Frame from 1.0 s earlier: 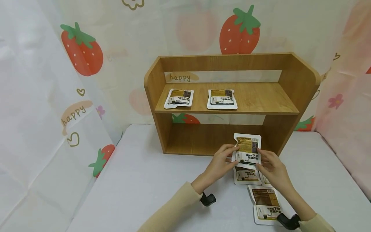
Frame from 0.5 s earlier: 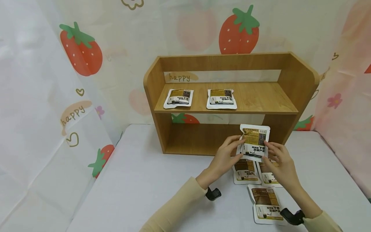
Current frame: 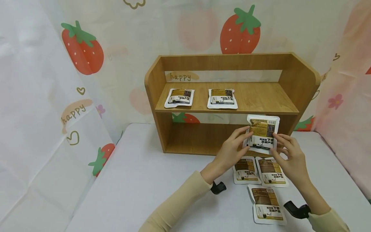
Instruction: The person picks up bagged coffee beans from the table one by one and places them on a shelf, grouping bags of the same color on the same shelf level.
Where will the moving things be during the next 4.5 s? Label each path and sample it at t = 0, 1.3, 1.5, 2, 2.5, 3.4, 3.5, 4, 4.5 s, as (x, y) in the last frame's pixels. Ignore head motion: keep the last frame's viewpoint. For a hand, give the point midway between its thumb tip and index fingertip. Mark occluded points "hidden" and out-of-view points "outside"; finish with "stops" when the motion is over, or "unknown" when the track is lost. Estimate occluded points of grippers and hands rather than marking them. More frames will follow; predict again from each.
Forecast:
white and olive-yellow coffee bag: (262, 133) (267, 106) (268, 103) (267, 99) stops
left hand: (245, 138) (254, 115) (254, 111) (256, 107) (257, 106) (253, 119) (253, 121) (248, 134) (243, 149)
right hand: (264, 141) (267, 116) (268, 112) (268, 106) (268, 105) (265, 116) (264, 119) (260, 134) (259, 149)

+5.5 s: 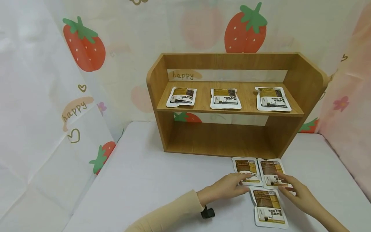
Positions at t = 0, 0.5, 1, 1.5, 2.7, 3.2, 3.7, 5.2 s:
white and brown coffee bag: (269, 208) (269, 208) (269, 208) (267, 205) (258, 171) (257, 162) (255, 152) (257, 144)
left hand: (244, 178) (247, 190) (250, 193) (250, 192) (243, 168) (243, 161) (244, 155) (248, 147)
right hand: (269, 176) (270, 186) (267, 190) (265, 189) (259, 168) (258, 162) (255, 156) (256, 147)

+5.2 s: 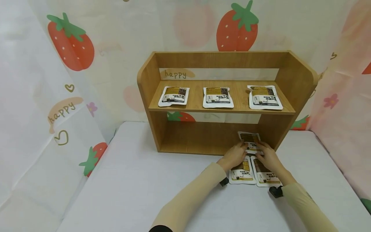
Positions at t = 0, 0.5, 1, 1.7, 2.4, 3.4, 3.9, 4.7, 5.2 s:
white and brown coffee bag: (266, 173) (266, 173) (266, 173) (266, 173) (266, 173) (264, 176) (264, 175) (262, 173) (252, 169)
left hand: (241, 145) (242, 147) (242, 148) (245, 157) (251, 168) (252, 171) (255, 173) (252, 169) (244, 165)
right hand: (249, 146) (250, 146) (250, 147) (256, 155) (264, 163) (266, 168) (268, 168) (267, 166) (259, 163)

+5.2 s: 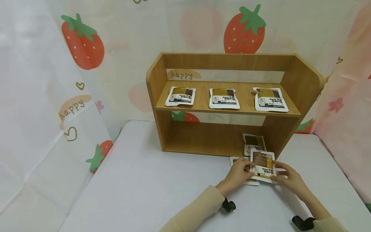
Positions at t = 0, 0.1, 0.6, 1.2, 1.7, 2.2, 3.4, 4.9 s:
white and brown coffee bag: (263, 166) (261, 165) (252, 160) (241, 156) (232, 152) (226, 149) (219, 142) (220, 142)
left hand: (248, 166) (246, 165) (238, 162) (228, 157) (220, 154) (213, 152) (209, 144) (217, 153)
right hand: (263, 165) (261, 164) (253, 160) (243, 156) (235, 154) (228, 151) (221, 144) (227, 147)

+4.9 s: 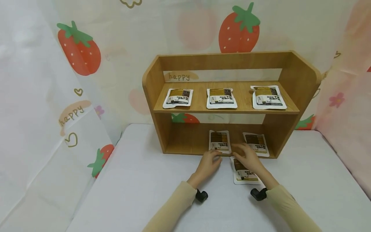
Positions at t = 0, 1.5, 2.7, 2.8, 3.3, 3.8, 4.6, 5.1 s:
white and brown coffee bag: (245, 172) (246, 170) (238, 168) (236, 168) (228, 167) (219, 165) (204, 159) (199, 154)
left hand: (217, 153) (231, 163) (225, 166) (223, 165) (215, 164) (207, 162) (196, 159) (191, 157)
right hand: (227, 147) (246, 164) (239, 164) (238, 164) (230, 164) (222, 162) (208, 159) (201, 157)

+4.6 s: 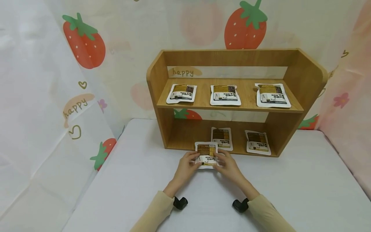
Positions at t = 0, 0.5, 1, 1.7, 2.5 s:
white and brown coffee bag: (206, 155) (201, 151) (195, 146) (189, 141) (187, 139)
left hand: (198, 155) (192, 154) (187, 150) (182, 145) (181, 142)
right hand: (209, 156) (203, 154) (197, 149) (189, 146) (186, 144)

